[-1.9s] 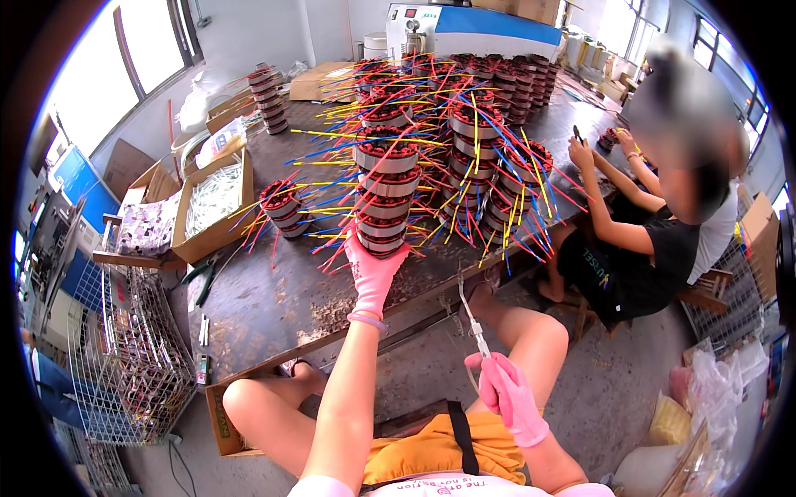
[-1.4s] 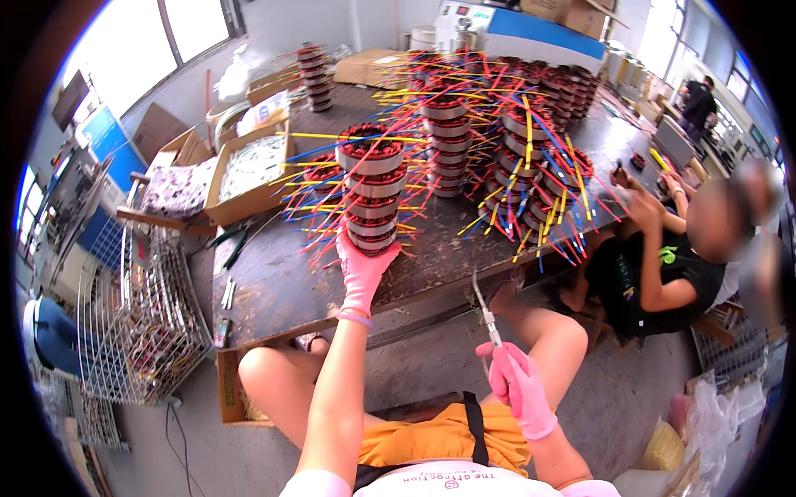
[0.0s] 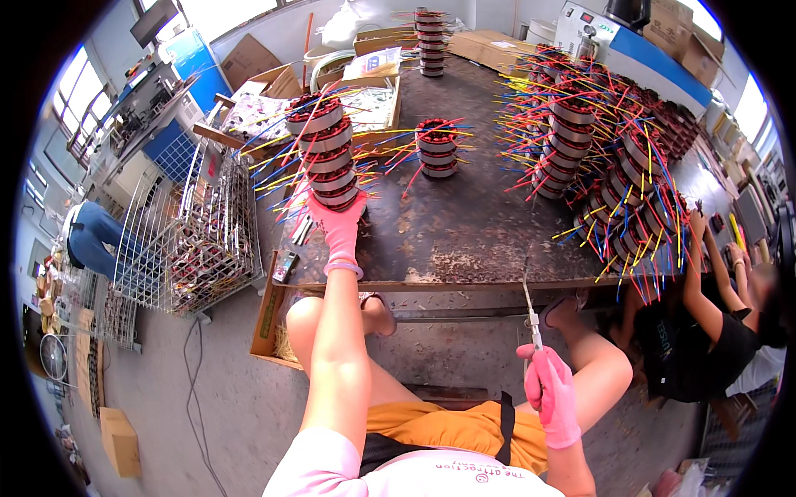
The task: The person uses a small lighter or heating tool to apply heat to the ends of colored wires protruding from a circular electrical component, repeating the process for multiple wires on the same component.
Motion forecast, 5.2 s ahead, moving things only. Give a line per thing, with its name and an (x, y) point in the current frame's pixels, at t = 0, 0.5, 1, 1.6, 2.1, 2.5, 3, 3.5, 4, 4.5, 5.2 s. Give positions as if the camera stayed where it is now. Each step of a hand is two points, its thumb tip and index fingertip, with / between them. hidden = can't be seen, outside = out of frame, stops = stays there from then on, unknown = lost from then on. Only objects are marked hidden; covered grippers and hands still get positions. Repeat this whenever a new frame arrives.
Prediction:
slim metal gas torch: (536, 333) (528, 332) (533, 331) (522, 337) (500, 344) (491, 350) (486, 347) stops
ring stator with colored wires: (315, 114) (311, 113) (314, 117) (429, 243) (434, 249) (427, 249) stops
left hand: (364, 193)/(311, 184) (387, 251)/(344, 214) (328, 124)/(297, 94) (438, 271)/(428, 211) (428, 277)/(436, 219) (428, 274)/(433, 220) (408, 272)/(430, 226) (421, 274)/(431, 220) stops
right hand: (541, 349)/(520, 355) (532, 349)/(512, 351) (539, 346)/(516, 352) (525, 352)/(509, 357) (503, 360)/(490, 366) (494, 363)/(481, 370) stops

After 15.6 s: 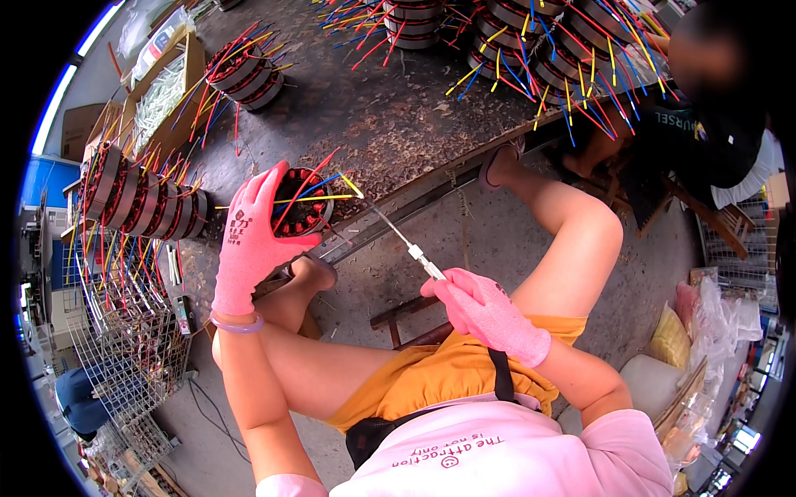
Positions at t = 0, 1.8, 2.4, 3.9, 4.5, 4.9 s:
slim metal gas torch: (427, 265) (432, 286) (432, 287) (429, 287) (437, 278) (429, 271)
right hand: (440, 288)/(432, 301) (444, 307)/(435, 320) (444, 307)/(433, 319) (440, 307)/(432, 319) (447, 302)/(437, 314) (441, 294)/(431, 308)

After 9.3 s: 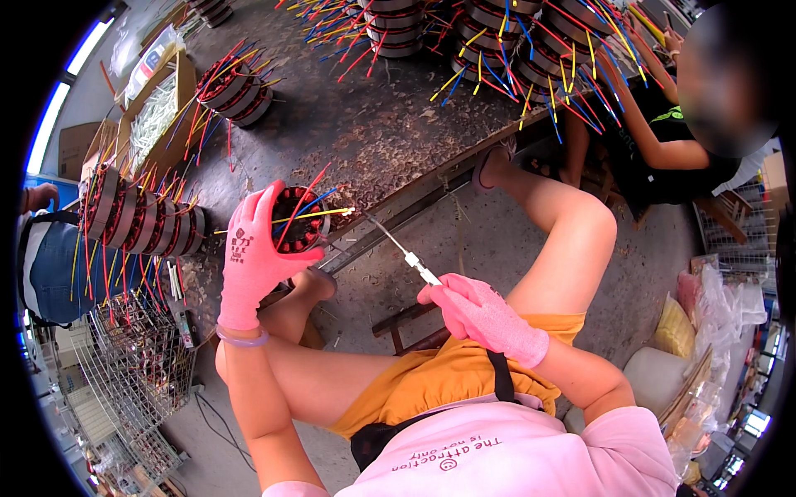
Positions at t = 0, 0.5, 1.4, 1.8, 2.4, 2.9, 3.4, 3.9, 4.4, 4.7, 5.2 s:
slim metal gas torch: (424, 272) (426, 275) (423, 279) (423, 279) (423, 279) (440, 271) (447, 259) (469, 235) (474, 231) (449, 253) (415, 278)
ring stator with colored wires: (296, 220) (297, 221) (285, 213) (285, 213) (286, 213) (292, 226) (294, 227) (278, 235) (262, 245) (271, 239) (282, 234)
left hand: (311, 252)/(283, 183) (311, 249)/(283, 181) (301, 235)/(265, 173) (302, 236)/(264, 173) (302, 237)/(265, 171) (309, 260)/(278, 188) (306, 260)/(284, 187) (304, 277)/(261, 189) (299, 278)/(223, 197) (293, 270)/(254, 194) (301, 264)/(279, 194)
right hand: (436, 293)/(428, 306) (438, 293)/(428, 308) (441, 298)/(429, 319) (440, 298)/(428, 317) (440, 300)/(428, 318) (455, 288)/(439, 305) (460, 274)/(445, 288) (480, 249)/(461, 264) (485, 244)/(466, 261) (460, 269)/(448, 283) (428, 296)/(419, 308)

